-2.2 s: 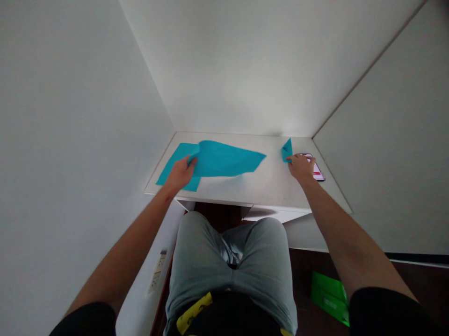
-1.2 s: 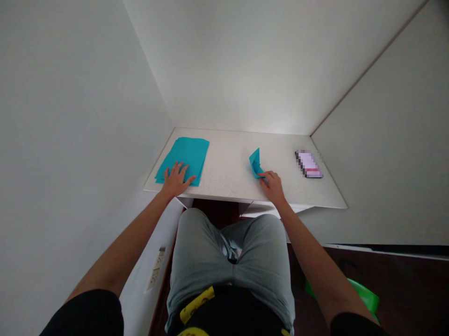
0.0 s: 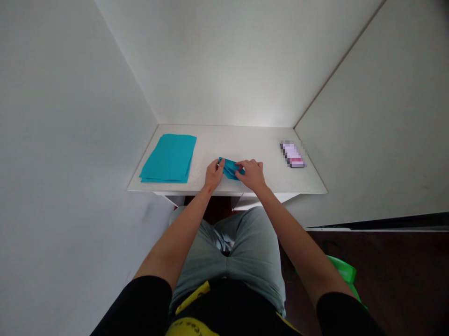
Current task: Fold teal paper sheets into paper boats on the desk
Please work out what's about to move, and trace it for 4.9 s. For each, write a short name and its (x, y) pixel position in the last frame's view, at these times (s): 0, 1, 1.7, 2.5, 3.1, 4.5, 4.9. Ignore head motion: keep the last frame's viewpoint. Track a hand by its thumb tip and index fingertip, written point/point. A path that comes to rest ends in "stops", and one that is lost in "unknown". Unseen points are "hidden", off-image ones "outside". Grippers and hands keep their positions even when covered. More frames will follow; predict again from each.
creased teal origami paper: (230, 168) (230, 168) (228, 161) (229, 162) (232, 163) (236, 163) (239, 161)
left hand: (224, 158)/(223, 168) (226, 162)/(225, 159) (231, 167)/(226, 156) (223, 161)/(226, 166) (223, 161)/(226, 168) (224, 160)/(225, 163) (219, 160)/(220, 160)
right hand: (235, 171)/(235, 167) (231, 154)/(235, 158) (229, 153)/(231, 156) (231, 169)/(230, 162) (236, 164)/(239, 162) (257, 157)/(258, 160) (270, 156)/(270, 158)

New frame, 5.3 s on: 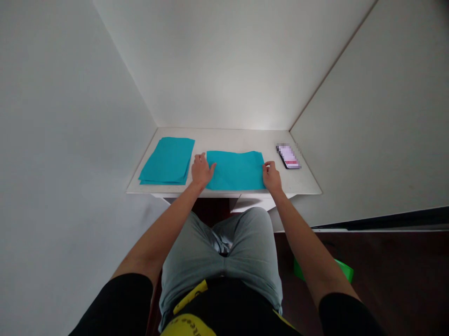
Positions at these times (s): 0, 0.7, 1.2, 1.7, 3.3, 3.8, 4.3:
creased teal origami paper: (236, 171) (235, 173) (236, 174) (237, 176) (167, 156) (169, 162) (169, 161)
left hand: (215, 163)/(208, 155) (230, 180)/(225, 165) (228, 174)/(221, 163) (223, 182)/(211, 164) (167, 178)/(174, 172) (185, 166)/(177, 155) (186, 170)/(182, 160)
right hand: (264, 166)/(263, 165) (243, 167)/(248, 157) (248, 167)/(253, 156) (249, 167)/(256, 154) unknown

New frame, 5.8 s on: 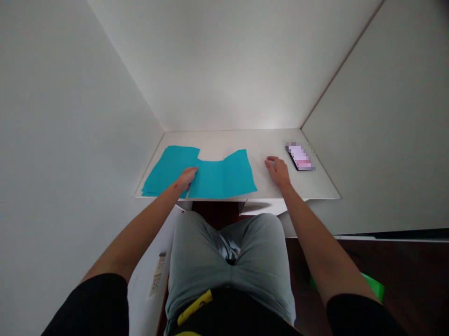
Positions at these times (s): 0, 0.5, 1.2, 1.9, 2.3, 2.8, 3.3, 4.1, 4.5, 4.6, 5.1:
creased teal origami paper: (222, 177) (228, 175) (238, 177) (231, 181) (234, 182) (228, 168) (228, 180) (228, 179) (228, 178) (228, 178) (235, 183)
left hand: (200, 163)/(200, 166) (193, 137)/(208, 150) (235, 185)/(238, 180) (227, 189)/(230, 176) (234, 188)/(234, 178) (225, 178)/(227, 179) (219, 183)/(207, 168) (232, 186)/(232, 174) (233, 189)/(233, 179) (230, 184)/(229, 175) (229, 183)/(226, 171)
right hand: (265, 161)/(265, 158) (251, 176)/(250, 168) (265, 163)/(264, 163) (235, 182)/(232, 171) (245, 185)/(245, 174) (266, 171)/(260, 169) (253, 176)/(254, 172) (244, 177)/(239, 175) (240, 181)/(236, 179) (240, 180)/(237, 176) (246, 181)/(241, 178)

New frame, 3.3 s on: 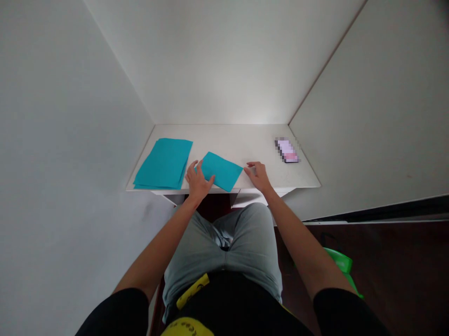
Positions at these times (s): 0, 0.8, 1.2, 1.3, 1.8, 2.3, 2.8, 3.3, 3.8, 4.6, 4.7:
creased teal origami paper: (222, 172) (222, 171) (222, 171) (222, 171) (229, 175) (229, 174) (230, 176) (230, 176) (230, 178) (228, 175) (228, 179)
left hand: (213, 175)/(202, 160) (226, 178)/(226, 167) (227, 180)/(227, 171) (224, 176)/(223, 167) (223, 175)/(221, 163) (231, 188)/(231, 175) (226, 183)/(229, 177) (226, 179)/(232, 176) (218, 192)/(222, 177) (212, 173)/(207, 163) (211, 176)/(208, 166)
right hand: (245, 168)/(246, 164) (237, 169)/(233, 167) (233, 173)/(230, 171) (233, 172)/(230, 169) (239, 173)/(234, 171) (235, 183)/(233, 173) (237, 182)/(234, 176) (238, 176)/(233, 171) (238, 193)/(237, 177) (247, 171)/(249, 164) (245, 174)/(246, 166)

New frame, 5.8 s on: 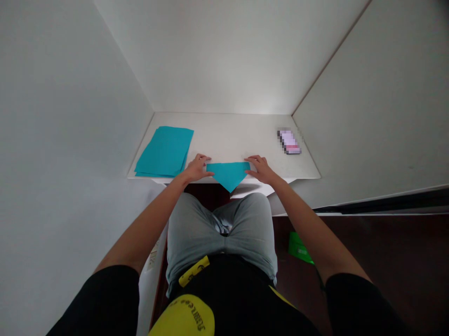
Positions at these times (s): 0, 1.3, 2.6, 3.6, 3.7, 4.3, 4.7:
creased teal origami paper: (229, 175) (227, 171) (229, 158) (231, 160) (232, 159) (231, 159) (236, 160)
left hand: (213, 175)/(212, 162) (219, 179)/(222, 169) (219, 166)/(216, 161) (218, 166)/(218, 164) (218, 166)/(219, 166) (227, 168)/(221, 158) (235, 167)/(227, 157)
right hand: (245, 170)/(243, 161) (223, 182)/(221, 166) (246, 163)/(245, 159) (244, 163)/(247, 161) (244, 163)/(247, 161) (246, 161)/(246, 160) (249, 157)/(250, 158)

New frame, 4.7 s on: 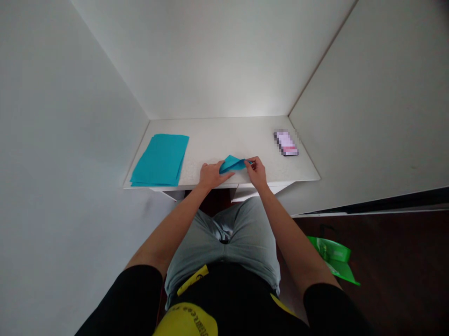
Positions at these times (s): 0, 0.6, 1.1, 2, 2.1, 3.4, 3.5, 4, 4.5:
left hand: (232, 172)/(223, 162) (232, 163)/(231, 163) (225, 162)/(226, 159) (219, 169)/(216, 170) (219, 167)/(217, 166) (225, 172)/(225, 165) (226, 168)/(225, 170) (227, 170)/(228, 168) (231, 172)/(230, 164)
right hand: (244, 161)/(246, 162) (240, 164)/(248, 154) (244, 167)/(241, 161) (240, 168)/(241, 168) (241, 166)/(241, 164) (240, 167)/(239, 165) (242, 165)/(241, 162) (237, 166)/(240, 161) (229, 166)/(229, 157)

